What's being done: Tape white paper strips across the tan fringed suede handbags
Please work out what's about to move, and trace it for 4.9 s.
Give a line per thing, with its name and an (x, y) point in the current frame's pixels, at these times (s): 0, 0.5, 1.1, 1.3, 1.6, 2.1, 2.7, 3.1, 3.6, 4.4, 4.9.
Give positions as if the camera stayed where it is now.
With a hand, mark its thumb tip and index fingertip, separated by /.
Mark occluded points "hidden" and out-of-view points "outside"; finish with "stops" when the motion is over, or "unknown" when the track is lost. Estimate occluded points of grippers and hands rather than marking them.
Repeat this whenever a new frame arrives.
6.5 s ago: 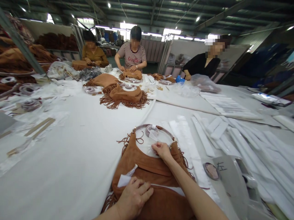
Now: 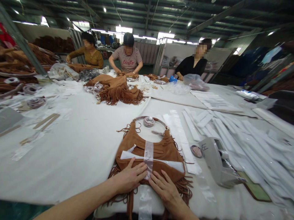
translucent white paper strip: (148, 168) (148, 171) (147, 173) (148, 172) (149, 166) (150, 157) (150, 157) (150, 151) (151, 150) (151, 154) (151, 155)
left hand: (139, 180)/(149, 172) (139, 180)/(149, 175) (140, 183)/(150, 176) (141, 183)/(150, 176) (144, 183)/(148, 176) (146, 168)/(148, 157) (146, 166)/(149, 162) (156, 179)/(155, 160) (158, 183)/(155, 161) (156, 183)/(156, 165) (156, 185)/(157, 166)
right hand: (159, 186)/(147, 180) (151, 210)/(142, 206) (150, 216)/(140, 209) (151, 210)/(141, 203) (152, 170)/(147, 172) (151, 151)/(153, 157) (152, 150)/(153, 155) (153, 151)/(154, 155) (153, 160)/(148, 154) (225, 160)/(220, 160) (242, 171)/(240, 179)

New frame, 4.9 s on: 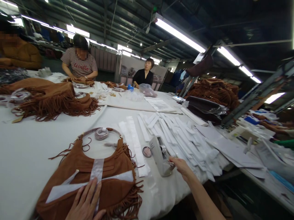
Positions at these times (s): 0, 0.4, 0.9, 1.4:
piece of clear tape: (168, 159) (170, 165) (173, 175) (151, 166)
right hand: (169, 157)/(170, 163) (176, 164)/(175, 167) (174, 171)/(172, 176) (146, 167)/(147, 169)

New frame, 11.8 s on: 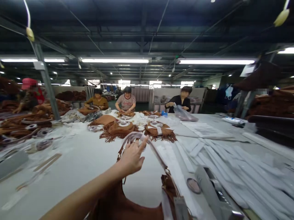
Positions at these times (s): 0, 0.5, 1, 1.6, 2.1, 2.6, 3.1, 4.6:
tan fringed suede handbag: (136, 207) (144, 188) (145, 187) (143, 189) (143, 191) (140, 196) (141, 187) (140, 192)
left hand: (142, 157)/(146, 137) (141, 165)/(145, 151) (135, 162)/(139, 162) (130, 168)/(131, 171) (129, 168)/(130, 171) (130, 167)/(128, 170) (130, 161)/(131, 161) outside

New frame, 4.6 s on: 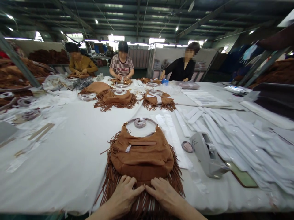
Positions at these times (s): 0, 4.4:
left hand: (136, 194)/(145, 186) (161, 199)/(155, 210)
right hand: (153, 191)/(146, 186) (177, 217)/(168, 202)

